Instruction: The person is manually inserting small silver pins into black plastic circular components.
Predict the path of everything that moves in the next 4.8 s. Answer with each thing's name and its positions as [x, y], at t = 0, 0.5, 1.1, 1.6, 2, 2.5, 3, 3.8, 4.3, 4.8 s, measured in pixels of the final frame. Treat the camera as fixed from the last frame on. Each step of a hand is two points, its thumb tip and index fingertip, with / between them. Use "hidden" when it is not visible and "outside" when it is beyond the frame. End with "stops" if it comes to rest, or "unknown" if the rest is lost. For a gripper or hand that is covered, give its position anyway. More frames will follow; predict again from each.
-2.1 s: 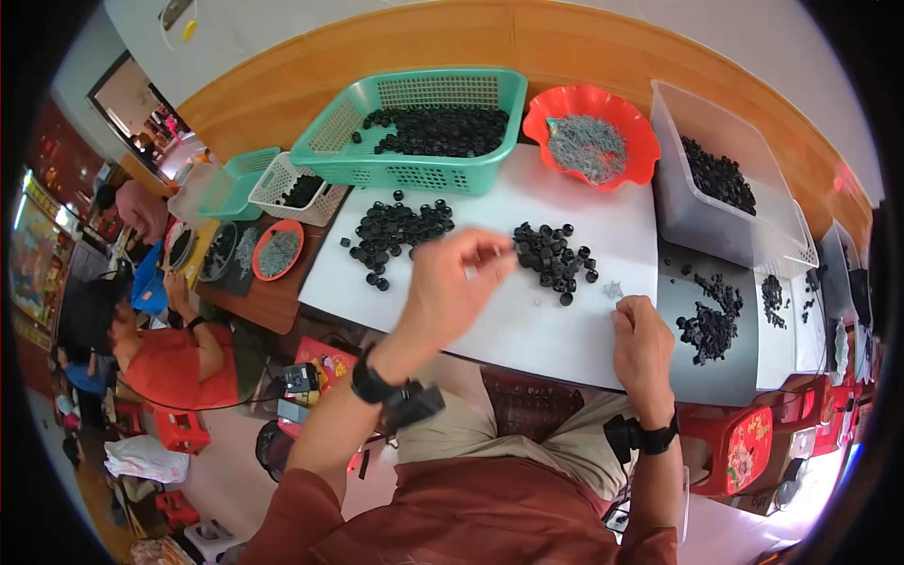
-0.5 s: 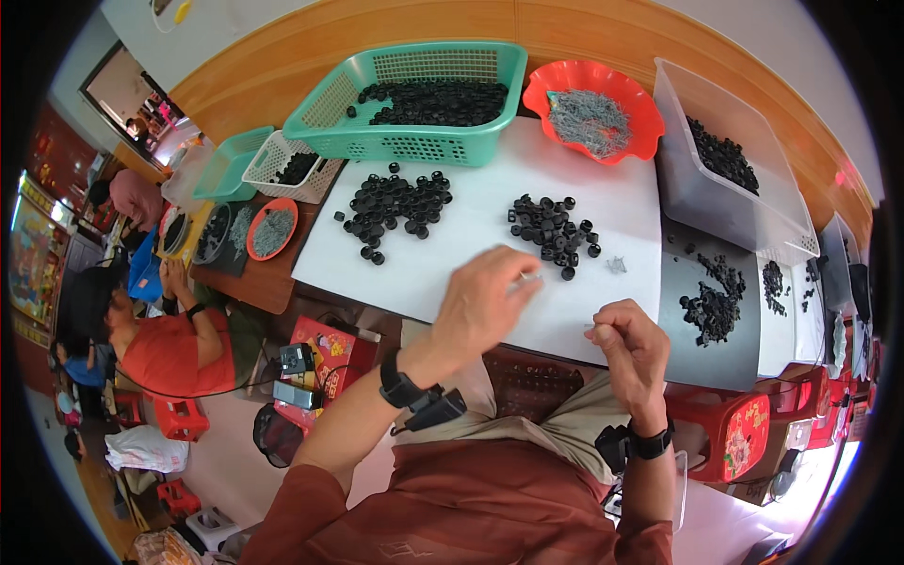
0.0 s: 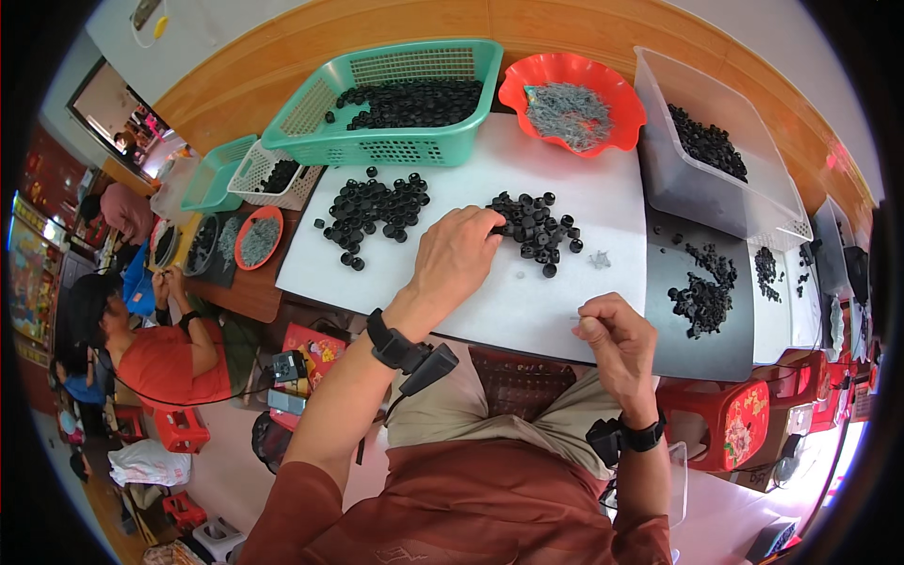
small silver pin: [576, 316] [576, 314] [549, 312] [545, 322] hidden hidden hidden hidden [558, 304] [559, 304]
black plastic round insert: [497, 229] [492, 260] [537, 312] [537, 319] [539, 326] [541, 334] [546, 330] [549, 319] [568, 308] [569, 311]
left hand: [494, 239]/[495, 221] [492, 266]/[497, 255] [534, 322]/[531, 287] [535, 328]/[534, 297] [536, 338]/[535, 313] [541, 345]/[538, 316] [536, 323]/[540, 307] [529, 311]/[537, 301] [502, 252]/[495, 234] [501, 259]/[498, 241]
right hand: [581, 320]/[581, 316] [582, 317]/[582, 313] [556, 317]/[555, 309] [550, 327]/[552, 320] [553, 330]/[548, 318] [544, 352]/[543, 319] [541, 341]/[544, 312] [542, 326]/[553, 307] [562, 318]/[575, 300] [562, 320]/[575, 302]

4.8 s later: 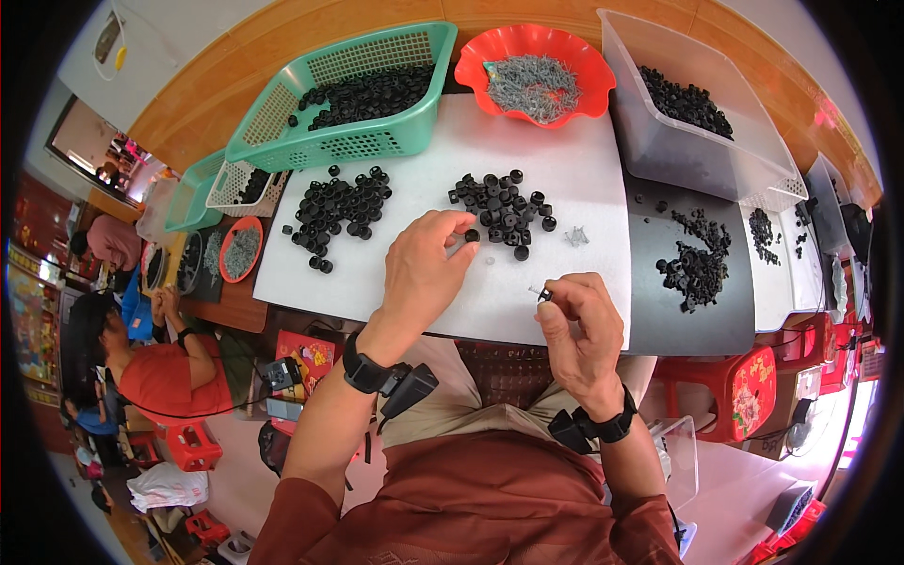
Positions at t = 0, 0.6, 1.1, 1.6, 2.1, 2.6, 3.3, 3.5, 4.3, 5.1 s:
small silver pin: [534, 290] [535, 292] [535, 293] [533, 293] [529, 292] [520, 291] [510, 291] hidden hidden hidden
black plastic round insert: [545, 295] [546, 296] [546, 297] [543, 298] [540, 295] [531, 293] [517, 292] [513, 291] [521, 297] [520, 302]
black plastic round cap: [472, 234] [466, 251] [474, 262] [491, 273] [499, 273] [494, 273] [501, 284] [504, 287] [515, 294] [517, 295]
left hand: [473, 246]/[468, 227] [472, 259]/[473, 247] [470, 271]/[472, 255] [488, 287]/[495, 270] [487, 280]/[496, 268] [473, 274]/[485, 258] [477, 283]/[494, 265] [481, 286]/[498, 268] [494, 296]/[508, 281] [501, 300]/[514, 283]
right hand: [539, 305]/[551, 286] [543, 307]/[552, 289] [543, 308]/[551, 290] [541, 309]/[549, 291] [537, 306]/[546, 288] [530, 304]/[539, 284] [516, 304]/[523, 282] [512, 305]/[519, 282] [521, 306]/[525, 283] [524, 311]/[528, 291]

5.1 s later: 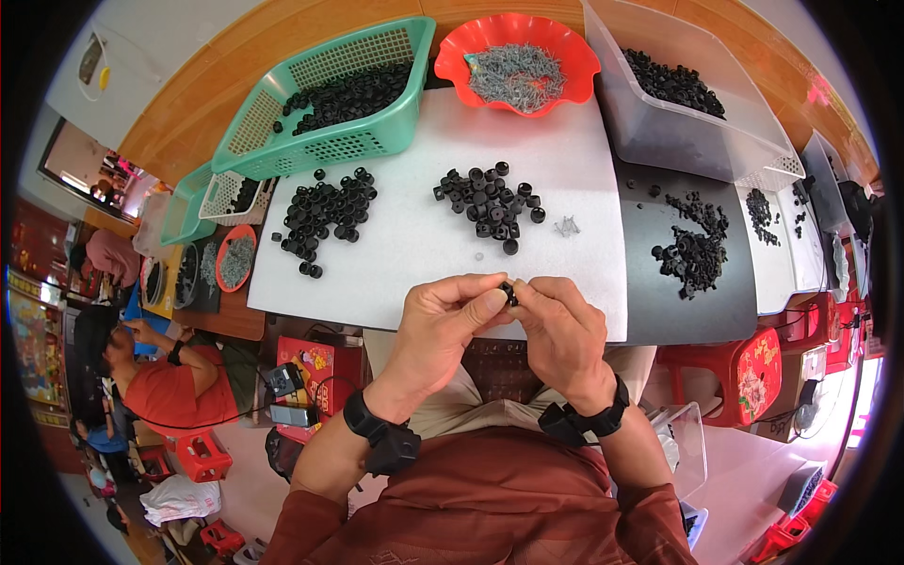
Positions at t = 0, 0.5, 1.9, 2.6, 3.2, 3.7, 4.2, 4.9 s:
black plastic round cap: [506, 291] [509, 296] [488, 307] [483, 298] [479, 292] hidden hidden hidden
small silver pin: hidden hidden hidden hidden hidden hidden [572, 255] [563, 280]
left hand: [491, 296]/[504, 278] [500, 303]/[511, 284] [490, 318]/[486, 300] unknown
right hand: [516, 306]/[518, 285] [516, 307]/[519, 286] [567, 266]/[567, 242] [588, 241]/[582, 222] [593, 240]/[591, 230] [594, 239]/[591, 228] [582, 268]/[580, 252] [569, 292]/[560, 277]

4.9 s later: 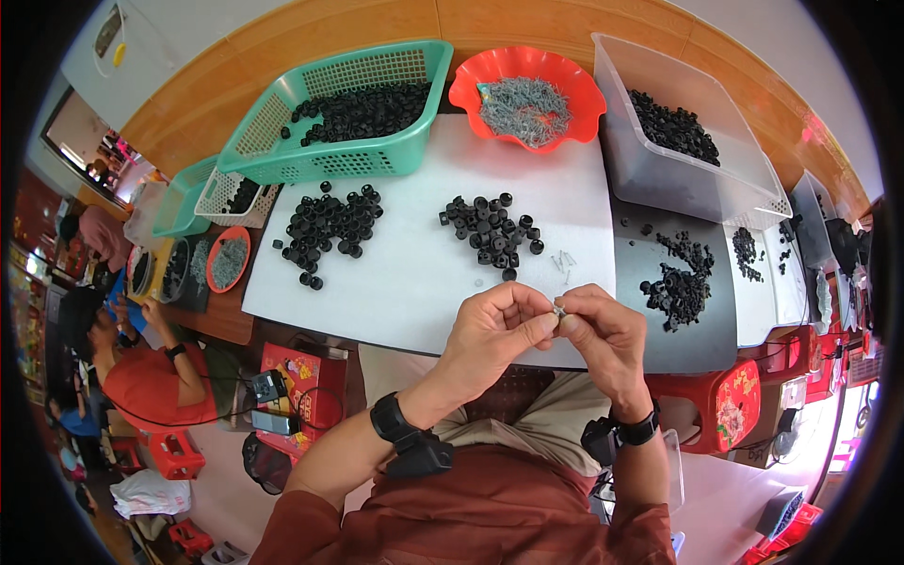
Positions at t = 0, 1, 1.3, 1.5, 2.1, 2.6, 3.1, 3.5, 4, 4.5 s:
small silver pin: [558, 309] [557, 315] [556, 315] [556, 311] [561, 311] [588, 300] [584, 294] [582, 300] [579, 311] [567, 322]
black plastic round insert: hidden hidden hidden hidden hidden hidden hidden [461, 237] [456, 247] [480, 287]
left hand: [549, 319]/[550, 312] [549, 329]/[555, 309] [550, 321]/[553, 316] [547, 319]/[550, 312] [551, 320]/[557, 312] [553, 315]/[557, 300] [524, 296]/[526, 278] [459, 247]/[456, 230] [458, 252]/[459, 240] [478, 297]/[473, 276]
right hand: [562, 321]/[555, 306] [562, 327]/[561, 316] [561, 328]/[557, 318] [563, 323]/[552, 318] [561, 324]/[558, 319] [591, 312]/[587, 306] [592, 307]/[587, 308] [584, 314]/[583, 313] [582, 323]/[585, 323] [573, 324]/[572, 321]

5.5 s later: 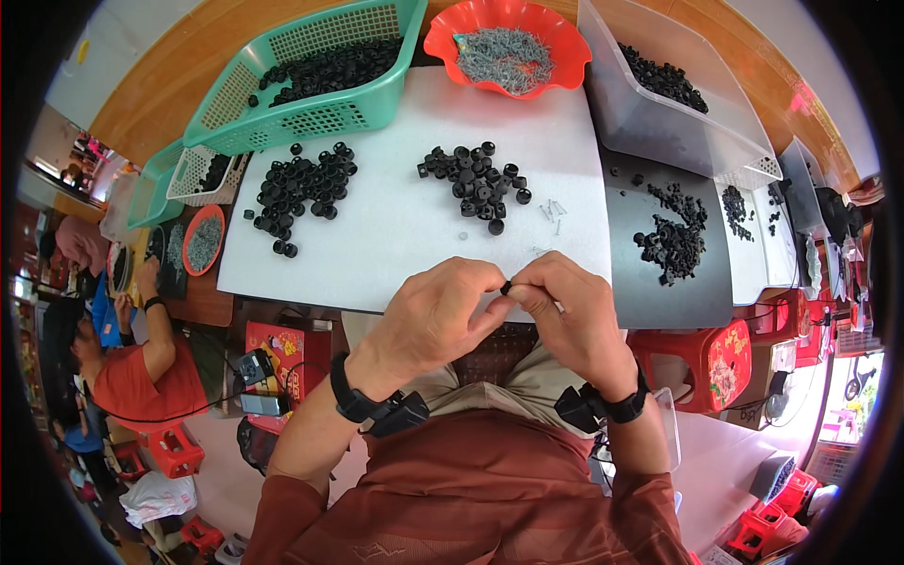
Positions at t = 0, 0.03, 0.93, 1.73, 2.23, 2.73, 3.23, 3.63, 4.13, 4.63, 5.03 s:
small silver pin: [511, 285] [511, 285] [519, 300] [510, 279] [522, 276] [536, 272] [533, 270] [511, 266] [515, 270] stops
black plastic round insert: [506, 287] [506, 287] [512, 297] [515, 289] [531, 278] [547, 273] [545, 272] [524, 268] [527, 272] stops
black plastic round cap: hidden hidden [423, 170] [423, 170] [423, 170] [423, 172] [447, 214] [463, 240] [455, 249] stops
left hand: [500, 301]/[493, 277] [500, 301]/[493, 278] [504, 302]/[500, 289] [496, 288]/[509, 274] [495, 270]/[498, 257] [424, 185]/[417, 163] [443, 229]/[444, 208] [445, 246]/[457, 221] [450, 256]/[450, 236] [434, 240]/[453, 232] [433, 246]/[441, 238]
right hand: [518, 288]/[525, 282] [516, 290]/[523, 284] [507, 315]/[506, 282] [508, 306]/[515, 273] [526, 285]/[533, 263] [544, 282]/[549, 262] [546, 279]/[545, 258] [523, 278]/[526, 255] [526, 281]/[528, 258] [534, 280]/[532, 257] [533, 279]/[530, 256]

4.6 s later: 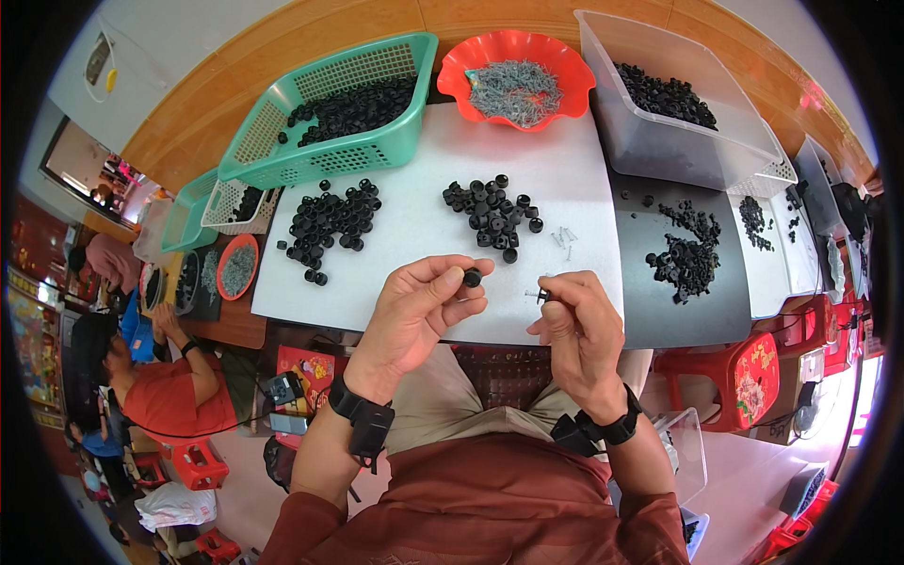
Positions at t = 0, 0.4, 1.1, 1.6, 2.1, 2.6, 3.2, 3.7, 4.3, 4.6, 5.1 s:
small silver pin: [533, 294] [532, 294] [505, 294] hidden hidden hidden hidden hidden hidden hidden hidden
black plastic round insert: [544, 294] [543, 294] [516, 295] [494, 293] [495, 296] [498, 298] [498, 301] [504, 310] [513, 319] [511, 327] [506, 344]
black plastic round cap: [472, 277] [470, 279] [477, 284] [484, 290] [487, 293] [491, 295] [491, 299] [499, 307] [508, 317] [506, 325] [501, 343]
left hand: [452, 269]/[469, 261] [450, 274]/[458, 266] [454, 279]/[466, 269] [462, 289]/[475, 274] [469, 293]/[480, 278] [472, 294]/[484, 282] [476, 300]/[486, 286] [488, 312]/[498, 294] [498, 325]/[504, 313] [494, 327]/[494, 323] [491, 339]/[486, 336]
right hand: [545, 303]/[542, 281] [543, 303]/[539, 281] [517, 304]/[518, 283] [499, 302]/[494, 279] [498, 305]/[495, 282] [498, 308]/[498, 286] [505, 308]/[500, 288] [512, 314]/[506, 295] [510, 327]/[513, 308] [510, 337]/[508, 303] [498, 361]/[492, 323]

